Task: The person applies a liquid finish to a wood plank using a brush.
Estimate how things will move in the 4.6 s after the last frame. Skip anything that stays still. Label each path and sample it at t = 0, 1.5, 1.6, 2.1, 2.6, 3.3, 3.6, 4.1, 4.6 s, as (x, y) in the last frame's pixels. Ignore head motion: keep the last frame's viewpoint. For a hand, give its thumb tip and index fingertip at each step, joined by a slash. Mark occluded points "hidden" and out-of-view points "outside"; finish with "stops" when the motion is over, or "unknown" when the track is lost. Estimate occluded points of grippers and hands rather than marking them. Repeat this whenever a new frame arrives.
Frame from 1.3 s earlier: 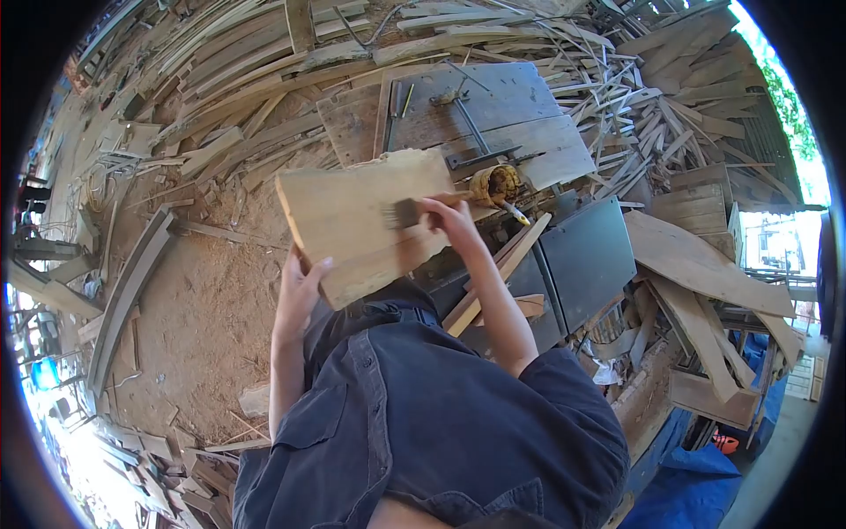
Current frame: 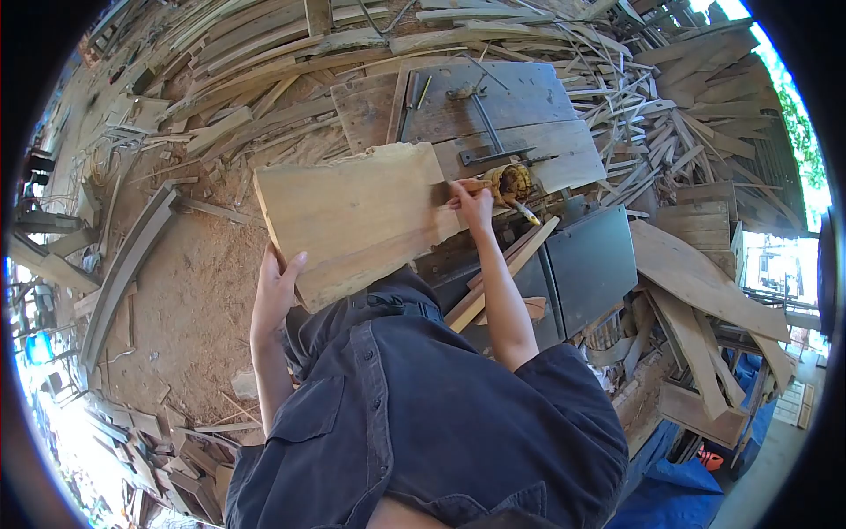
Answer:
wide wooden-handled paintbrush: (456, 190) (404, 182) (357, 200) (453, 155) (299, 214) (280, 186) (303, 160) (319, 178) (441, 163)
left hand: (303, 253)/(295, 233) (305, 266)/(293, 246) (303, 265)/(291, 244) (307, 268)/(292, 245) (308, 262)/(293, 235) (311, 263)/(297, 244) (312, 264)/(299, 247) (317, 270)/(299, 248) (313, 273)/(297, 245)
right hand: (454, 182)/(451, 185) (398, 176)/(400, 178) (345, 201)/(345, 196) (445, 147)/(449, 151) (301, 219)/(295, 215) (287, 172)/(285, 174) (305, 145)/(301, 151) (307, 175)/(313, 177) (434, 152)/(438, 156)

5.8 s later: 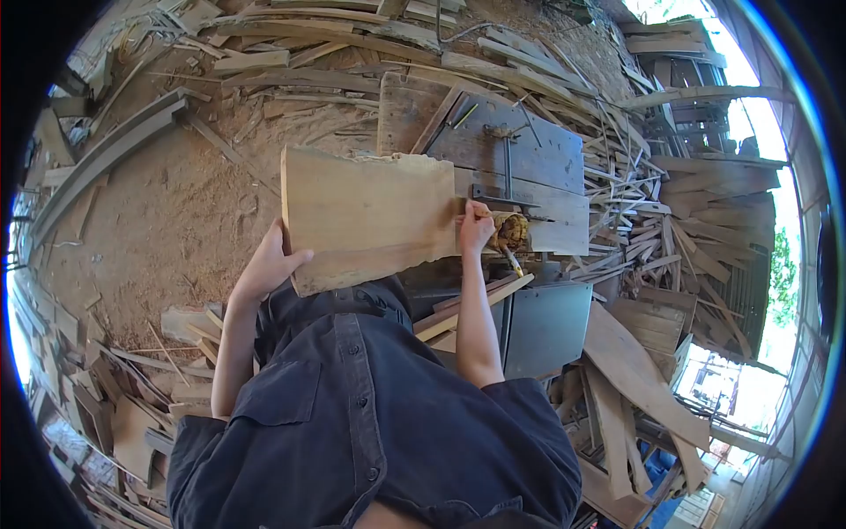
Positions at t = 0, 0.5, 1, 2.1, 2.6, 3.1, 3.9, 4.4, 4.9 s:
live-edge wooden plank: (370, 218) (368, 210) (370, 215) (410, 206) (419, 205) (439, 220) (439, 188) (420, 174) (425, 167)
wide wooden-handled paintbrush: (472, 212) (350, 243) (439, 245) (405, 282) (472, 289) (456, 283) (509, 198) (480, 182) (530, 166)
left hand: (310, 248)/(301, 221) (291, 208)/(308, 213) (302, 210)/(312, 221) (322, 207)/(324, 177) (329, 236)/(358, 195) (367, 225)/(394, 227) (352, 186)/(337, 164) (343, 170)/(329, 159) (329, 171)/(315, 164)
right hand: (469, 200)/(465, 204) (353, 238)/(345, 236) (440, 238)/(440, 235) (397, 287)/(392, 275) (477, 284)/(474, 282) (462, 277)/(458, 275) (521, 200)/(512, 191) (492, 185)/(480, 175) (526, 161)/(517, 159)

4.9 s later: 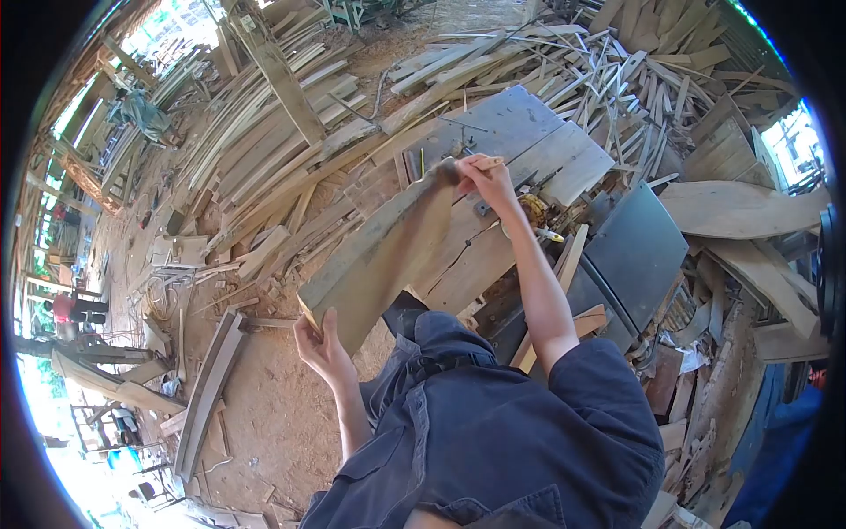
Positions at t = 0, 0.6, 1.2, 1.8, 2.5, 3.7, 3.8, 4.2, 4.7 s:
live-edge wooden plank: (385, 254) (379, 260) (363, 272) (358, 281) (396, 305) (401, 304) (401, 306) stops
wide wooden-handled paintbrush: (465, 169) (446, 173) (375, 211) (370, 219) (434, 240) (455, 222) (440, 231) (419, 258) (392, 257)
left hand: (329, 311)/(320, 311) (327, 307)/(320, 307) (315, 310)/(313, 307) (320, 313)/(315, 313) (324, 315)/(327, 320) (306, 323)/(328, 313) stops
right hand: (458, 170)/(453, 174) (441, 170)/(441, 171) (368, 208)/(371, 210) (359, 227)/(358, 229) (433, 236)/(434, 239) (449, 218)/(453, 221) (436, 227)/(438, 233) (421, 245)/(417, 251) (387, 245)/(390, 246)

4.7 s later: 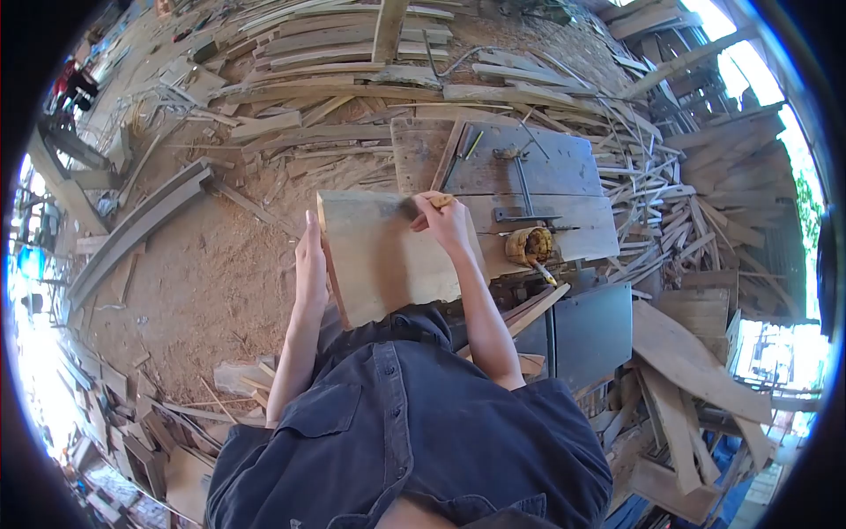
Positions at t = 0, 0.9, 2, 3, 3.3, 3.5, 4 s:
wide wooden-handled paintbrush: (422, 205) (356, 218) (391, 246) (416, 278) (427, 290) (395, 302) (427, 285)
left hand: (307, 217)/(336, 220) (298, 224)/(335, 228) (306, 227)/(336, 231) (317, 224)/(341, 226) (321, 223)/(345, 228) stops
right hand: (426, 191)/(425, 194) (366, 199)/(357, 198) (397, 237)/(392, 231) (411, 274)/(405, 268) (420, 285)/(412, 282) (398, 294)/(387, 293) (433, 283)/(430, 278)

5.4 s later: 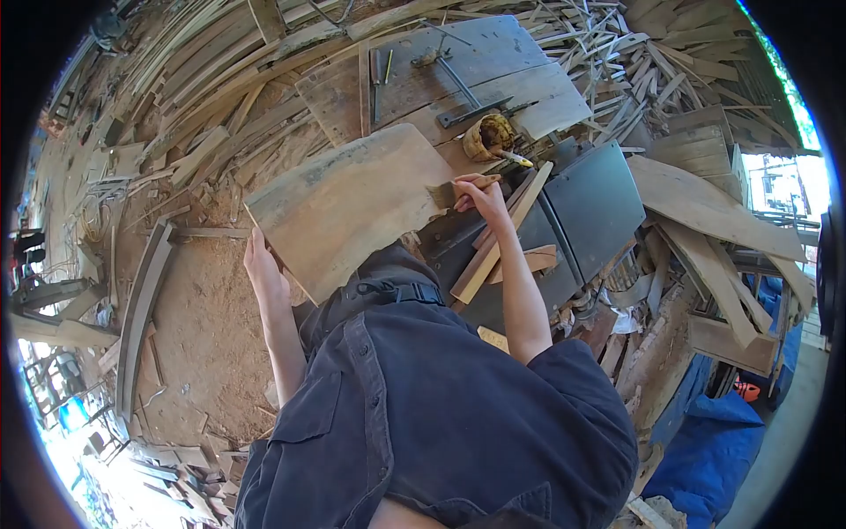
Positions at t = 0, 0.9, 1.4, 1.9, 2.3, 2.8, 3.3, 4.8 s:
wide wooden-handled paintbrush: (461, 189) (431, 168) (444, 155) (405, 143) (418, 132) (384, 144) (419, 151) (410, 206)
left hand: (255, 228)/(266, 222) (255, 229)/(266, 224) (255, 230)/(267, 230) (255, 232)/(266, 233) (254, 233)/(268, 233) (255, 234)/(271, 234) (256, 241)/(272, 234) (296, 235)/(277, 219)
right hand: (462, 180)/(457, 179) (436, 157)/(430, 161) (431, 143)/(431, 141) (399, 136)/(399, 142) (404, 132)/(401, 136) (378, 133)/(381, 140) (401, 149)/(399, 148) (414, 190)/(407, 196)

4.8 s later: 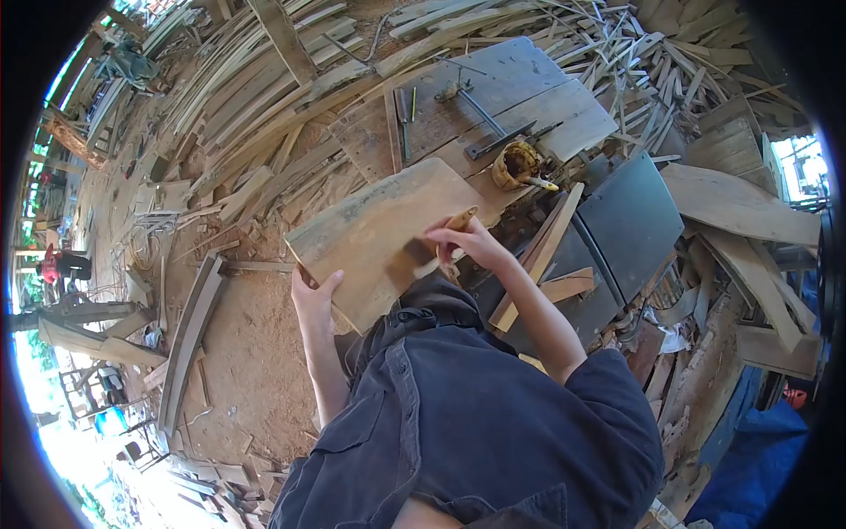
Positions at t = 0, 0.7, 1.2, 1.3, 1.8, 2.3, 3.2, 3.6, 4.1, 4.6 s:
live-edge wooden plank: (383, 238) (382, 243) (388, 252) (385, 251) (386, 247) (393, 242) (403, 228) (394, 233) (393, 233) (400, 231)
wide wooden-handled paintbrush: (438, 239) (385, 243) (346, 245) (341, 224) (353, 277) (443, 244) (383, 283) (492, 206) (464, 224) (348, 283)
left hand: (333, 270)/(316, 255) (325, 265)/(321, 255) (310, 266)/(323, 260) (306, 268)/(321, 260) (295, 270)/(320, 259) (311, 270)/(324, 264) (305, 257)/(319, 254) (315, 261)/(316, 253) (300, 267)/(314, 264) (300, 266)/(313, 263)
right hand: (439, 224)/(434, 231) (384, 221)/(378, 226) (337, 233)/(334, 236) (335, 231)/(332, 234) (349, 278)/(345, 280) (442, 244)/(440, 245) (381, 283)/(375, 288) (486, 207)/(485, 206) (460, 216)/(460, 218) (345, 286)/(346, 287)

